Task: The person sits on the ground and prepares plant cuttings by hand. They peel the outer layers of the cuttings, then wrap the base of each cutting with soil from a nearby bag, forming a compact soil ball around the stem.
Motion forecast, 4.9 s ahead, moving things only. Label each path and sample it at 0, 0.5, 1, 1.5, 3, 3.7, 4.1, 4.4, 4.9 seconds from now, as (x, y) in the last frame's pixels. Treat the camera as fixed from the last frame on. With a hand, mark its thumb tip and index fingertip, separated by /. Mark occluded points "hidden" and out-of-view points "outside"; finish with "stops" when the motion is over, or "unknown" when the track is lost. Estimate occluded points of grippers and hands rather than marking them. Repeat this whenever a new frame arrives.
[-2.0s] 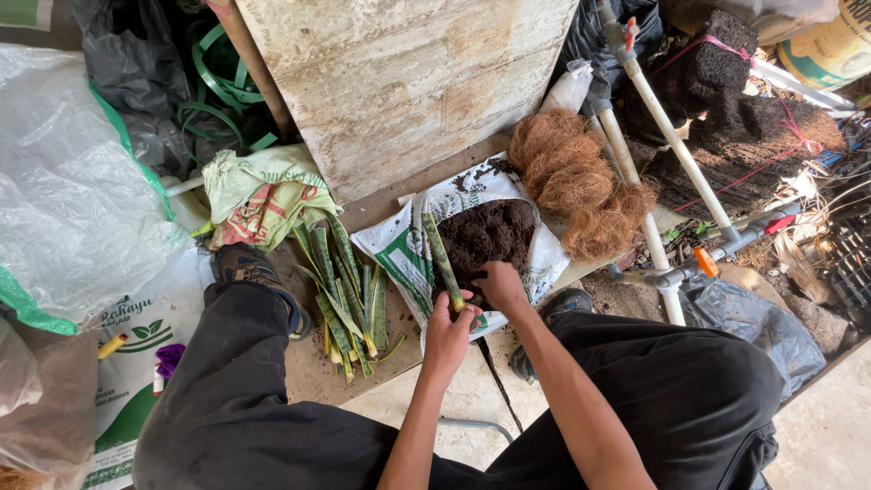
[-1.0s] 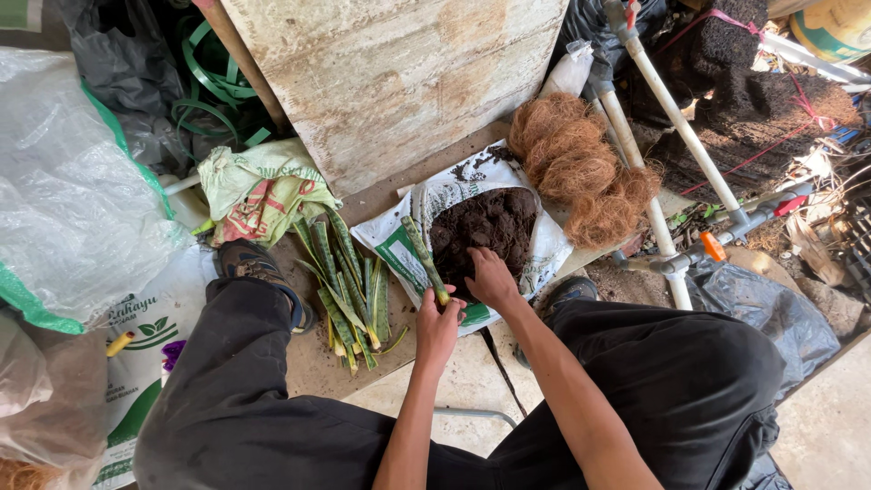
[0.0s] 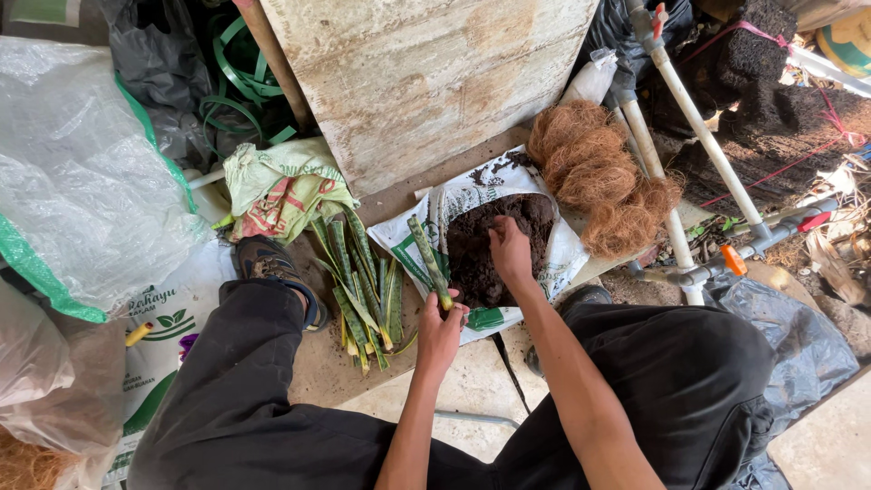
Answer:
green snake plant cutting with soil ball: (431, 265) (439, 264) (439, 266) (448, 261) (450, 220) (450, 180) (440, 186) (446, 179) (451, 180)
left hand: (459, 304)/(458, 295) (467, 304)/(467, 294) (467, 306)/(465, 296) (475, 307)/(474, 297) (475, 259)/(475, 249) (487, 224)/(482, 200) (486, 225)/(471, 202) (493, 236)/(472, 195) (500, 235)/(473, 201)
right hand: (490, 229)/(497, 219) (471, 305)/(475, 282) (472, 279)/(475, 263) (474, 283)/(480, 271) (507, 203)/(505, 202) (531, 171)/(522, 160) (514, 184)/(514, 176) (504, 201)/(498, 175) (519, 184)/(500, 190)

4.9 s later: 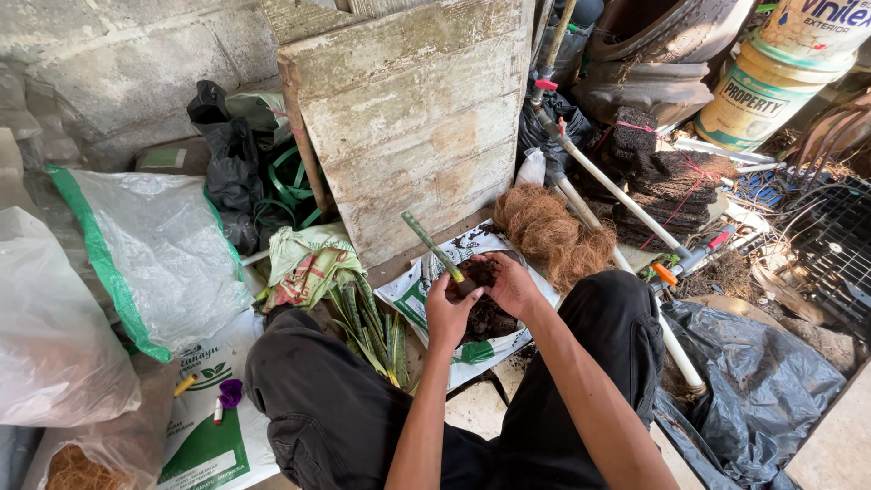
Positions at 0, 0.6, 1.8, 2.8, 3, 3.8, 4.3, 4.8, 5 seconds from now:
green snake plant cutting with soil ball: (438, 253) (482, 247) (508, 236) (482, 229) (488, 233) (495, 230) (505, 238) stops
left hand: (482, 290)/(458, 267) (486, 299)/(478, 276) (501, 289)/(478, 271) (473, 280)/(464, 274) (461, 278)/(465, 272) (468, 277)/(462, 268) (488, 287)/(470, 270) (475, 279)/(465, 267) (473, 280)/(465, 265)
right hand: (492, 251)/(478, 258) (471, 260)/(463, 274) (485, 245)/(498, 269) (483, 249)/(477, 265) (482, 250)/(482, 267) (480, 255)/(463, 255) (477, 251)/(456, 260) (467, 261)/(452, 258) (467, 266)/(452, 262)

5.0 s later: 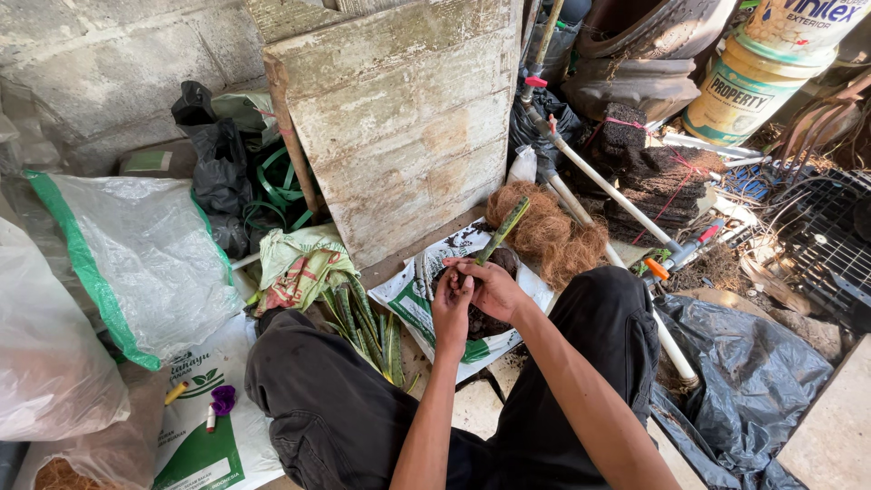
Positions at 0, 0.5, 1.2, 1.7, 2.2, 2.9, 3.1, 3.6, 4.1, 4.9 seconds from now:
green snake plant cutting with soil ball: (499, 235) (506, 235) (493, 229) (491, 242) (472, 237) (483, 239) (487, 241) (462, 249) (504, 259) (464, 252)
left hand: (467, 279)/(459, 264) (476, 282)/(464, 264) (469, 279)/(461, 263) (432, 274)/(456, 268) (431, 279)/(445, 271) (449, 280)/(467, 275) (455, 276)/(469, 278) (418, 279)/(444, 269) (439, 281)/(465, 280) (401, 296)/(424, 281)
right hand: (460, 265)/(445, 262) (471, 251)/(468, 272) (471, 257)/(455, 257) (464, 259)/(472, 286) (458, 266)/(441, 265) (467, 257)/(476, 282) (465, 261)/(482, 283) (451, 278)/(447, 276) (471, 279)/(486, 302) (454, 274)/(450, 293)

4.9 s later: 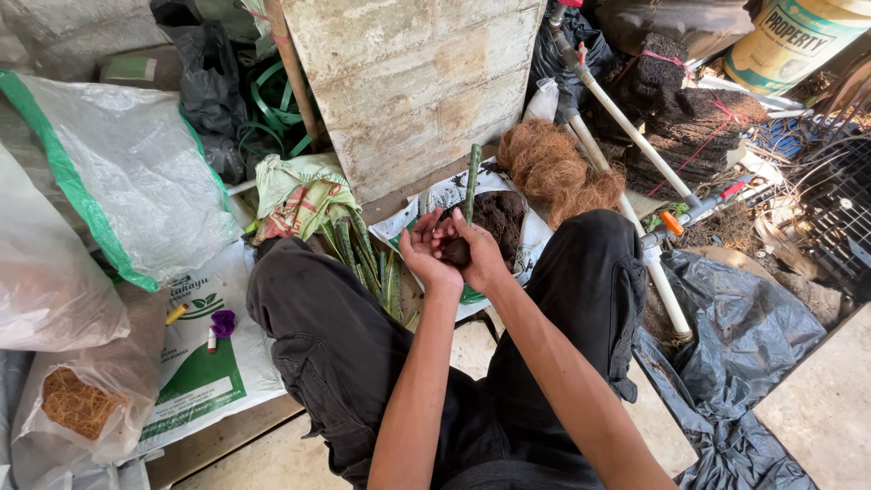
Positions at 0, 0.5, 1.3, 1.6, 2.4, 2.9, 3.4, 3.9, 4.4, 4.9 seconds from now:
green snake plant cutting with soil ball: (471, 191) (473, 194) (465, 194) (481, 198) (493, 199) (496, 204) (483, 199) (496, 198) (486, 197) (485, 195)
left hand: (403, 233)/(427, 219) (411, 233)/(432, 223) (385, 244)/(406, 226) (393, 230)/(415, 212) (390, 227)/(413, 216) (404, 239)/(424, 229) (400, 230)/(422, 218) (416, 231)/(438, 225) (414, 234)/(439, 226) (410, 224)/(437, 221)
right hand: (459, 214)/(454, 233) (454, 213)/(464, 237) (448, 222)/(425, 215) (445, 220)/(431, 209) (460, 218)/(447, 224) (451, 223)/(468, 251) (454, 218)/(452, 237) (463, 212)/(477, 244) (454, 220)/(455, 243) (481, 210)/(456, 229)

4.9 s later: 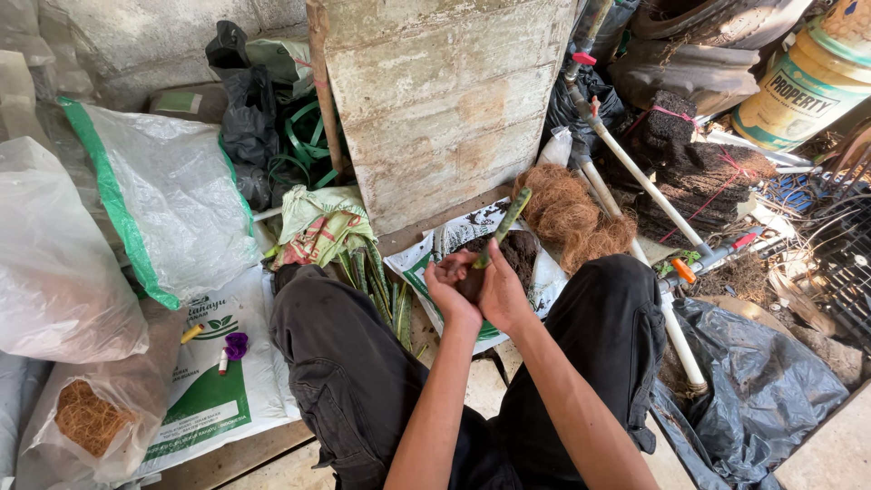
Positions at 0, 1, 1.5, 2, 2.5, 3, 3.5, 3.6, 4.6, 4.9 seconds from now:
green snake plant cutting with soil ball: (499, 234) (495, 239) (491, 239) (495, 246) (494, 243) (516, 254) (522, 250) (513, 238) (437, 257) (422, 278)
left hand: (424, 258)/(451, 257) (423, 267)/(451, 255) (418, 264)/(443, 257) (422, 268)/(450, 253) (418, 268)/(445, 252) (424, 266)/(448, 261) (424, 275)/(452, 268) (418, 270)/(447, 262) (461, 283)/(461, 276) (444, 305)/(448, 301)
right hand: (495, 248)/(470, 266) (468, 279)/(441, 255) (457, 278)/(441, 256) (466, 285)/(442, 262) (467, 281)/(439, 265) (459, 269)/(455, 276) (475, 245)/(479, 276) (473, 254)/(464, 263) (481, 239)/(483, 252) (494, 300)/(501, 273)

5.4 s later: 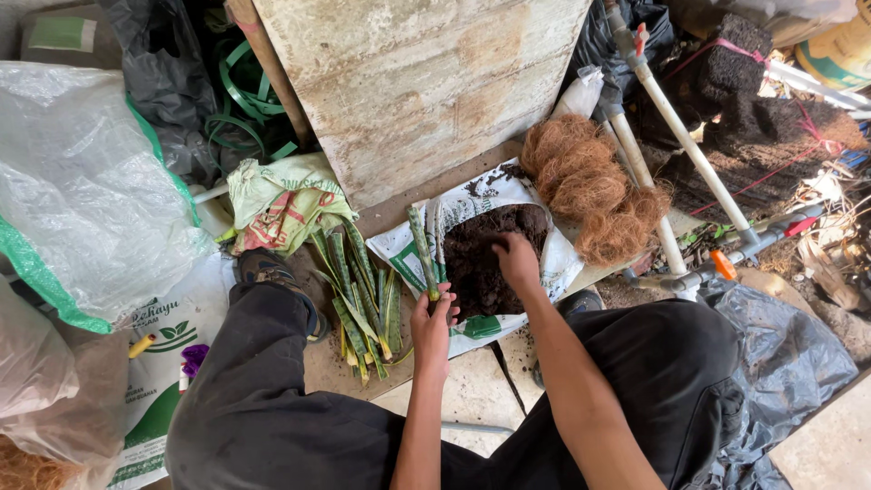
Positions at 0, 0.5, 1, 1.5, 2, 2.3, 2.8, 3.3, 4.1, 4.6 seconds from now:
green snake plant cutting with soil ball: (425, 256) (431, 261) (436, 267) (432, 268) (433, 268) (434, 268) (434, 268) (437, 267) stops
left hand: (446, 295)/(449, 286) (454, 300)/(458, 292) (459, 305)/(461, 296) (454, 304)/(460, 297) (454, 304)/(458, 297) (457, 305)/(461, 298) stops
right hand: (493, 243)/(500, 230) (476, 277)/(487, 265) (456, 304)/(464, 255) (457, 289)/(477, 283) (485, 243)/(483, 259) (480, 250)/(487, 236) (468, 292)/(474, 270) (490, 246)/(504, 246) (465, 301)/(469, 275) (469, 286)/(478, 253)

